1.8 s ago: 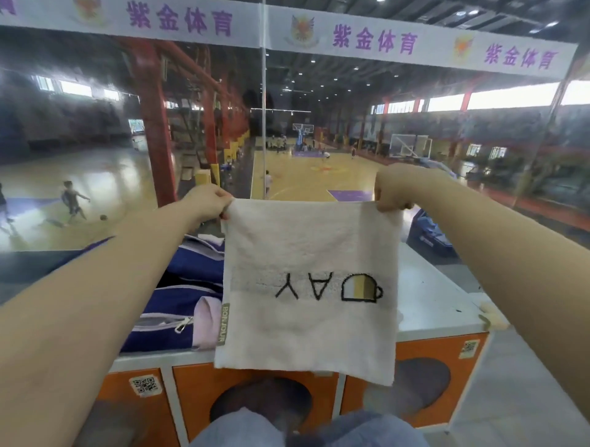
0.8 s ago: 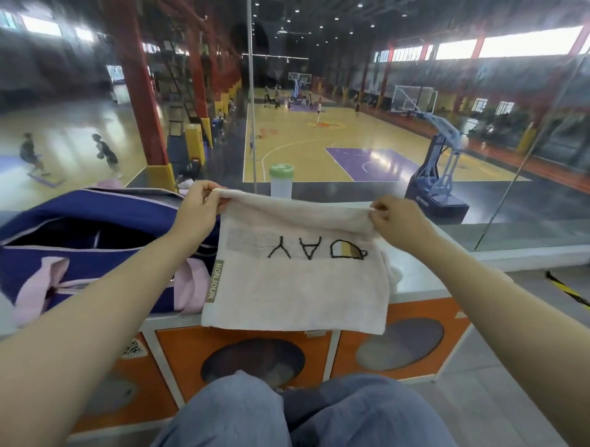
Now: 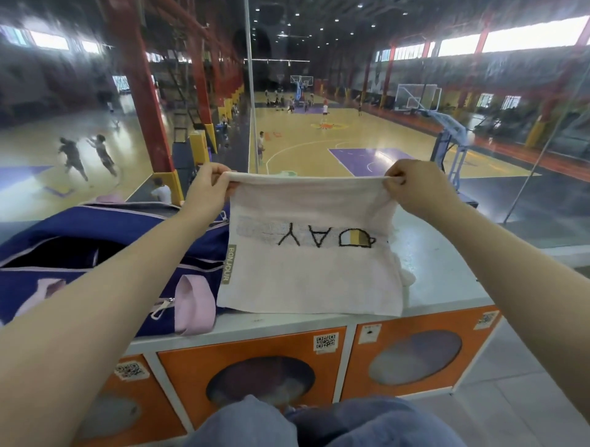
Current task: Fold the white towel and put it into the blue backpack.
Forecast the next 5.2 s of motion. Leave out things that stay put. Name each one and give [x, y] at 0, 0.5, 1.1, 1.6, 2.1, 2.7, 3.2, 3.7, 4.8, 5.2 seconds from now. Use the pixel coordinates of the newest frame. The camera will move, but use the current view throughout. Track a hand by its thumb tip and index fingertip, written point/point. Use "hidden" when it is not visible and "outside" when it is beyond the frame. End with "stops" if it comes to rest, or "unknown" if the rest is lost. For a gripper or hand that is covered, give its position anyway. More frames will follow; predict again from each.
white towel with DAY lettering: [312, 247] [309, 270] [322, 282] [330, 280] [267, 270] [279, 260] [275, 279] [238, 282] [209, 270] [203, 278]
blue bag with pink straps: [111, 267] [111, 267] [111, 267] [111, 267] [111, 267] [111, 267] [111, 267] [111, 267] [111, 267] [131, 280]
left hand: [228, 173]/[231, 172] [219, 272]/[227, 261] [257, 279]/[255, 277] [323, 289]/[317, 260] [215, 261]/[217, 250] [244, 248]/[241, 261] [248, 270]/[250, 250] [215, 273]/[206, 232] [143, 280]/[144, 270] [61, 264]/[76, 247]
right hand: [395, 178]/[389, 181] [394, 297]/[400, 295] [397, 305]/[407, 298] [386, 287]/[384, 297] [282, 242]/[303, 247] [234, 282]/[235, 285] [277, 241]/[259, 213] [248, 234]/[245, 238] [187, 218]/[176, 214] [172, 233]/[159, 231]

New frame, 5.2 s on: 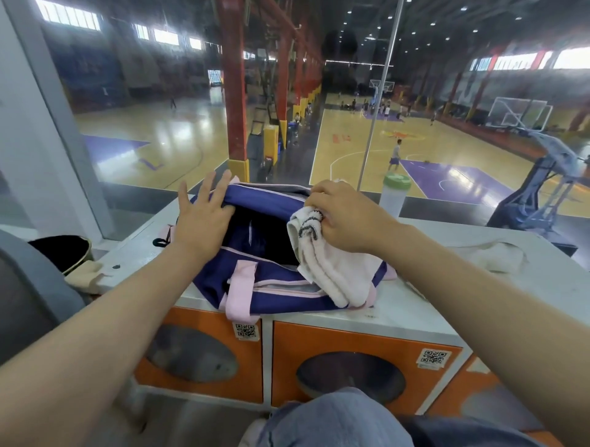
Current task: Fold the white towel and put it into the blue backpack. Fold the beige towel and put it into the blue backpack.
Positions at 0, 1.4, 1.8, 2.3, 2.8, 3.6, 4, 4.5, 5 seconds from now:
white towel with DAY lettering: [334, 264] [252, 226] [235, 211] [262, 209] [262, 220] [341, 248] stops
beige checked towel: [479, 261] [479, 261] [479, 261] [479, 261] [479, 261] [471, 276] [464, 277] [483, 290] [485, 289]
blue bag with pink straps: [272, 251] [280, 238] [285, 243] [285, 243] [283, 245] [276, 250] stops
left hand: [213, 225]/[224, 212] [211, 188]/[252, 166] [220, 247]/[219, 242] [213, 255]/[212, 251] [241, 260]/[252, 239] [461, 310]/[450, 275] [442, 299]/[436, 286] [440, 297]/[439, 279] [450, 298]/[479, 276]
right hand: [321, 216]/[305, 211] [229, 208]/[227, 212] [235, 236]/[229, 217] [220, 234]/[220, 215] [273, 230]/[261, 220] [474, 297]/[503, 279] [494, 293]/[482, 302] [535, 319]/[561, 280] [464, 298]/[468, 270]

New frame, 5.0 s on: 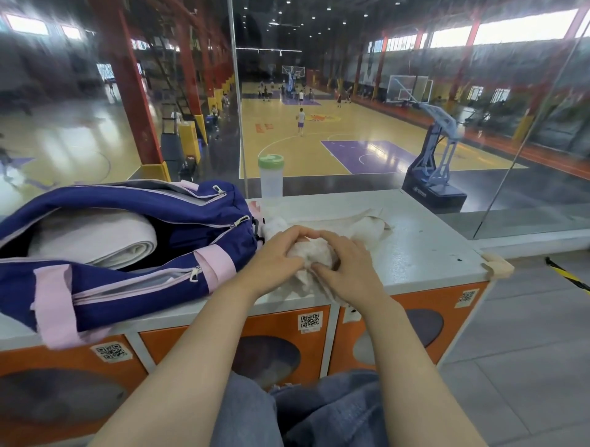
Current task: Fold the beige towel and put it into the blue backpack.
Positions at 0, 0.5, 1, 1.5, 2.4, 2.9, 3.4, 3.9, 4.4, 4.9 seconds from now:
beige checked towel: [321, 249] [286, 268] [293, 226] [269, 252] [241, 250] [234, 261] [231, 263] [189, 288] [193, 286] [231, 266]
left hand: [297, 264]/[319, 238] [245, 199]/[253, 197] [205, 180]/[200, 182] [161, 145]/[174, 140] [151, 153]/[159, 164] [129, 176]/[131, 192] [135, 191]/[133, 210] [131, 195]/[132, 211] [134, 193]/[132, 205] [70, 133]/[106, 127]
right hand: [314, 261]/[316, 235] [291, 244]/[318, 249] [347, 125]/[378, 137] [333, 138]/[339, 136] [349, 199]/[340, 206] [331, 207]/[326, 178] [341, 182]/[326, 179] [284, 341]/[277, 308] [274, 322]/[270, 303] [382, 161]/[359, 152]

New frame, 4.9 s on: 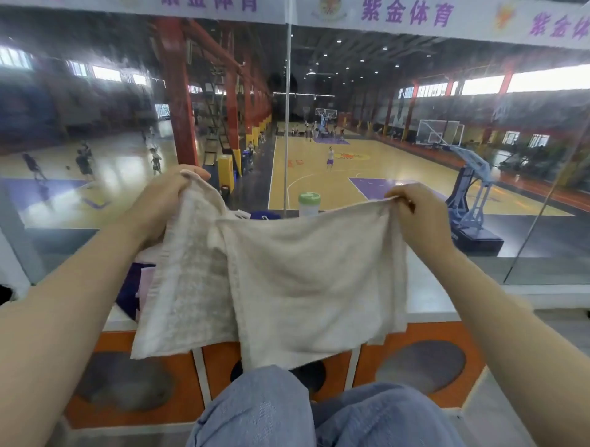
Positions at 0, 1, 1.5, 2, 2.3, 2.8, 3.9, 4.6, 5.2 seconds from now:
beige checked towel: [277, 281] [304, 312] [298, 293] [321, 276] [354, 217] [376, 255] [374, 284] [376, 279] [348, 274]
left hand: [193, 177]/[214, 174] [313, 185]/[318, 173] [296, 173]/[296, 172] [273, 149]/[274, 150] [283, 119]/[277, 122] [296, 217]/[298, 219] [363, 271]/[361, 260] [362, 269]/[358, 258] [302, 260]/[311, 262]
right hand: [405, 205]/[386, 198] [310, 187]/[319, 169] [307, 256]/[306, 232] [421, 235]/[428, 238] [468, 159]/[456, 155] [481, 244]/[473, 245] [408, 273]/[417, 261] [435, 259]/[439, 252] [303, 275]/[311, 261]

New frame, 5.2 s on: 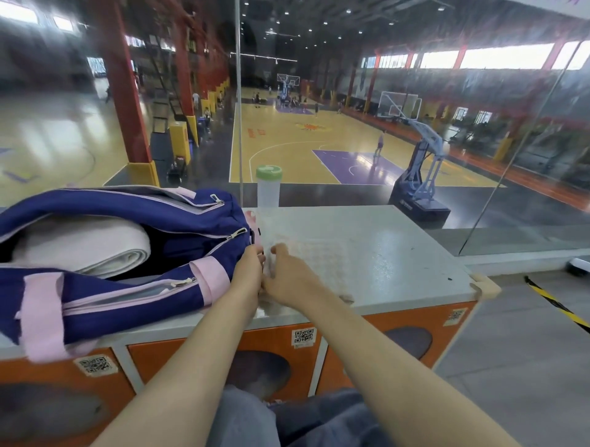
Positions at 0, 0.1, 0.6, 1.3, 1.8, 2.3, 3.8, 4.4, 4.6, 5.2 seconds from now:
beige checked towel: [315, 265] [313, 267] [314, 272] [270, 262] [117, 244] [98, 268] [113, 227] [136, 220] [147, 222] [149, 218]
blue bag with pink straps: [124, 263] [124, 263] [124, 263] [124, 263] [124, 263] [124, 263] [110, 253] [120, 248] [126, 253] [127, 250]
left hand: [261, 249]/[271, 251] [262, 249]/[271, 251] [285, 269]/[267, 246] [248, 239]/[250, 245] [123, 216]/[107, 199] [133, 256]/[129, 238] [120, 166]/[158, 158] [108, 181]/[149, 169] [124, 207]/[129, 189] [111, 171]/[140, 163]
right hand: [262, 269]/[272, 250] [266, 272]/[274, 255] [341, 242]/[343, 260] [293, 230]/[289, 199] [190, 215]/[211, 199] [172, 250]/[142, 202] [151, 210]/[156, 198] [171, 207]/[170, 189] [188, 205]/[190, 198] [129, 215]/[141, 198]

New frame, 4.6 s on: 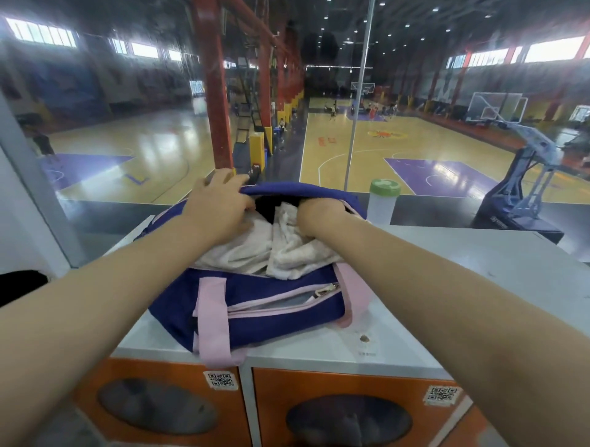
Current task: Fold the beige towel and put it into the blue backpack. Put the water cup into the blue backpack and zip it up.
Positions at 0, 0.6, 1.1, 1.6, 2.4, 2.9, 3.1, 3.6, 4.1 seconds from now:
beige checked towel: [297, 247] [304, 244] [300, 252] [320, 270] stops
left hand: [252, 222]/[256, 203] [246, 185]/[269, 177] [246, 199]/[273, 187] [283, 284]/[276, 282] [238, 286]/[216, 290] [161, 263]/[163, 260] [190, 279]/[200, 258] [388, 295]/[395, 280] [386, 293]/[383, 274]
right hand: [307, 222]/[306, 213] [255, 230]/[262, 212] [267, 210]/[269, 204] [321, 284]/[311, 283] [342, 271]/[365, 261] [354, 260]/[363, 270] [362, 279]/[360, 280] [390, 283]/[388, 281] [397, 272]/[396, 280]

